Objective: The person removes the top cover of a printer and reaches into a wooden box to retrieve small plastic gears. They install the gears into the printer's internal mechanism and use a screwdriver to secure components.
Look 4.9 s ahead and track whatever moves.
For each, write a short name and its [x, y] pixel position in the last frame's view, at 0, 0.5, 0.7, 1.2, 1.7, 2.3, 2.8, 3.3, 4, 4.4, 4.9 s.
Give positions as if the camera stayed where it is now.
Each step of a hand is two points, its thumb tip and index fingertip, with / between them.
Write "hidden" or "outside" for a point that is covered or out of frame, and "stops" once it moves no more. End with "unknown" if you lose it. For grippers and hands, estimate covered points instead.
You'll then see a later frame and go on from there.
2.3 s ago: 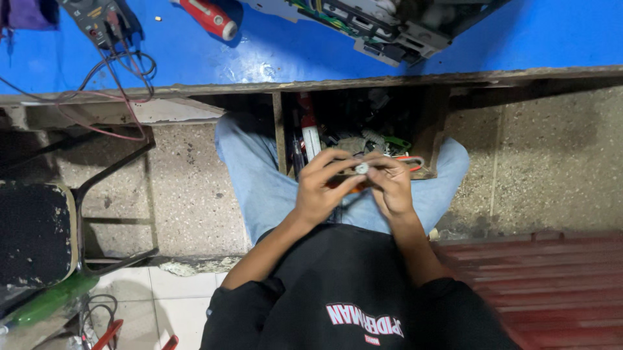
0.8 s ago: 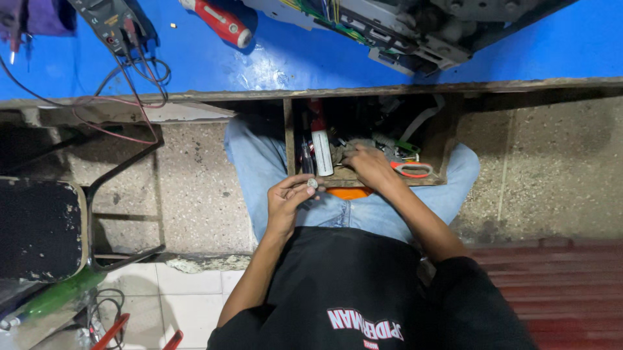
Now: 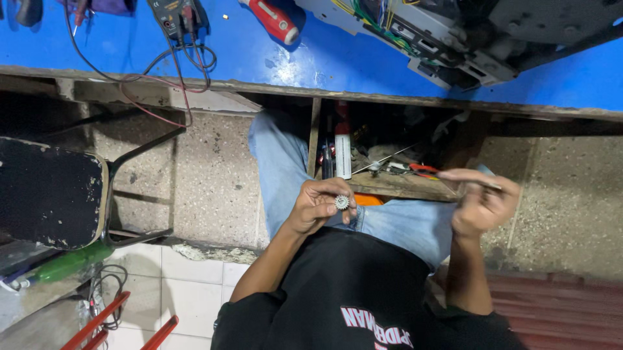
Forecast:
small white plastic gear: [342, 202] [345, 190] [353, 196] [370, 210] [365, 171] [489, 119] [514, 96] [513, 103] [535, 68] [529, 64] [506, 50]
long metal rod with white end: [477, 183] [503, 246] [483, 230] [491, 232] [479, 214] [619, 175] outside stops
left hand: [334, 207]/[346, 195] [341, 195]/[351, 180] [348, 203]/[357, 187] [369, 219]/[375, 200] [367, 181]/[367, 157] [481, 131]/[495, 99] [505, 109]/[514, 83] [500, 115]/[508, 90] [514, 76]/[509, 58] [507, 69]/[501, 56] [484, 58]/[476, 46]
right hand: [472, 180]/[482, 178] [556, 298]/[583, 282] [426, 233]/[430, 216] [395, 224]/[383, 205] [422, 188]/[421, 179] [475, 142]/[485, 127] [512, 104]/[528, 86] [513, 110]/[526, 107] [537, 76]/[566, 76] [525, 85]/[554, 72] [509, 63]/[529, 59]

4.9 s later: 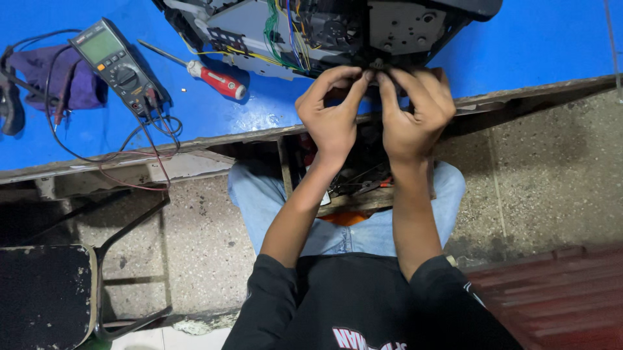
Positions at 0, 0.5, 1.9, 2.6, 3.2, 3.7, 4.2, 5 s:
small white plastic gear: [377, 66] [372, 61] hidden hidden hidden hidden [369, 185] [350, 196]
left hand: [366, 75]/[356, 68] [358, 70]/[351, 63] [394, 72]/[387, 56] [393, 66]/[387, 58] [390, 66]/[382, 63] [393, 67]/[383, 65] [368, 185]/[367, 175] [351, 198]/[348, 192]
right hand: [384, 75]/[393, 69] [381, 68]/[390, 66] [414, 66]/[421, 58] [412, 62]/[421, 53] [418, 59]/[426, 52] [413, 67]/[423, 61] [377, 185]/[378, 176] [388, 86]/[439, 45]

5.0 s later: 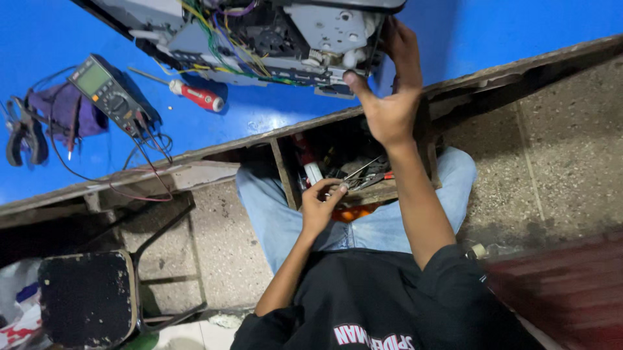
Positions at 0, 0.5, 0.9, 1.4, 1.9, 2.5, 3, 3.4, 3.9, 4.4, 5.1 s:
red-handled screwdriver: [194, 94] [194, 94] [194, 94] [194, 94] [194, 94] [200, 91] [440, 159] [432, 179] [425, 169] [382, 190] [411, 195]
black-handled screwdriver: hidden hidden [309, 197] [314, 193] [306, 193] [306, 189] [305, 186] [305, 186] [305, 186] [324, 194] hidden
white tube with red cap: [312, 171] [312, 171] [312, 171] [312, 171] [312, 171] [312, 171] [312, 171] [312, 171] [312, 171] [329, 173] hidden
left hand: [344, 188]/[342, 182] [330, 195]/[328, 183] [305, 196]/[302, 186] [326, 204]/[314, 183] [198, 180]/[194, 176] [113, 182]/[95, 188] [235, 196]/[215, 196] [227, 203]/[222, 200] [252, 202]/[246, 200] [341, 170]/[317, 166] [341, 151]/[334, 140]
right hand: [344, 73]/[387, 24] [395, 103]/[424, 62] [382, 184]/[384, 175] [318, 194]/[320, 180] [303, 203]/[307, 181] [204, 113]/[184, 88] [462, 164]/[452, 151] [454, 177]/[441, 172] [441, 164]/[435, 161] [372, 197]/[376, 183] [395, 192]/[400, 186]

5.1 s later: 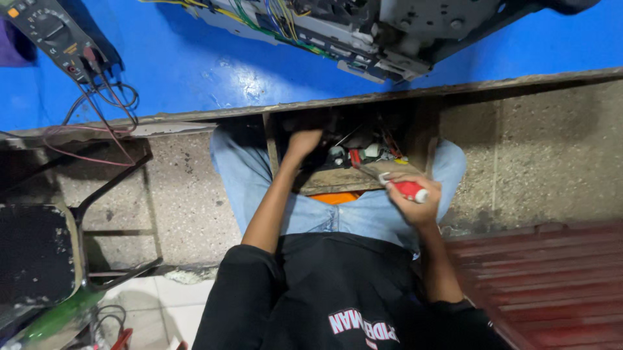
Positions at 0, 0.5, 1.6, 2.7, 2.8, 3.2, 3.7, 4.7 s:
red-handled screwdriver: [403, 188] [370, 155] [377, 160] [353, 164] [357, 173] [357, 175] [357, 169] [356, 169]
left hand: [325, 121]/[319, 106] [292, 141]/[287, 136] [283, 142]/[282, 137] stops
right hand: [389, 183]/[395, 179] [358, 150]/[361, 143] [357, 154]/[361, 154] [335, 170]/[336, 166] [342, 162]/[345, 158] [342, 174]/[344, 169] stops

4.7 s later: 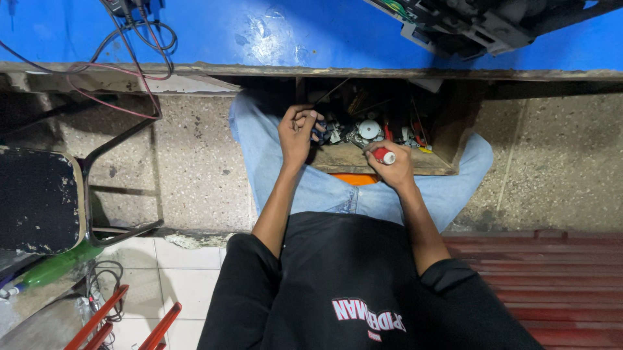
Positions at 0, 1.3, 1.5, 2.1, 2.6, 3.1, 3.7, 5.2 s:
red-handled screwdriver: [381, 154] [430, 170] [451, 181] [468, 187] [463, 187] [462, 187] [467, 199] outside
left hand: [314, 112]/[314, 108] [335, 137]/[336, 129] [349, 139]/[361, 139] [366, 140]/[373, 133] [366, 141]/[373, 134] [368, 148]/[368, 137] [373, 133]/[378, 123] [604, 31]/outside
right hand: [367, 154]/[370, 151] [416, 168]/[427, 165] [445, 181]/[456, 176] [463, 186]/[474, 180] [455, 184]/[466, 179] [454, 185]/[465, 180] [457, 194]/[472, 192] outside

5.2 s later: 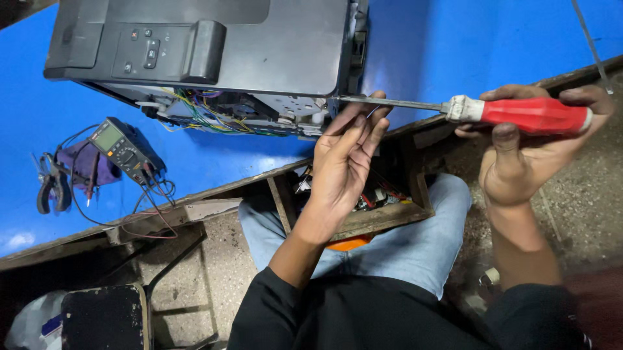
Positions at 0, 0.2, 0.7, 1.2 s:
right hand: [502, 125]/[563, 101] [503, 123]/[558, 99] [502, 116]/[557, 94] [500, 117]/[553, 93]

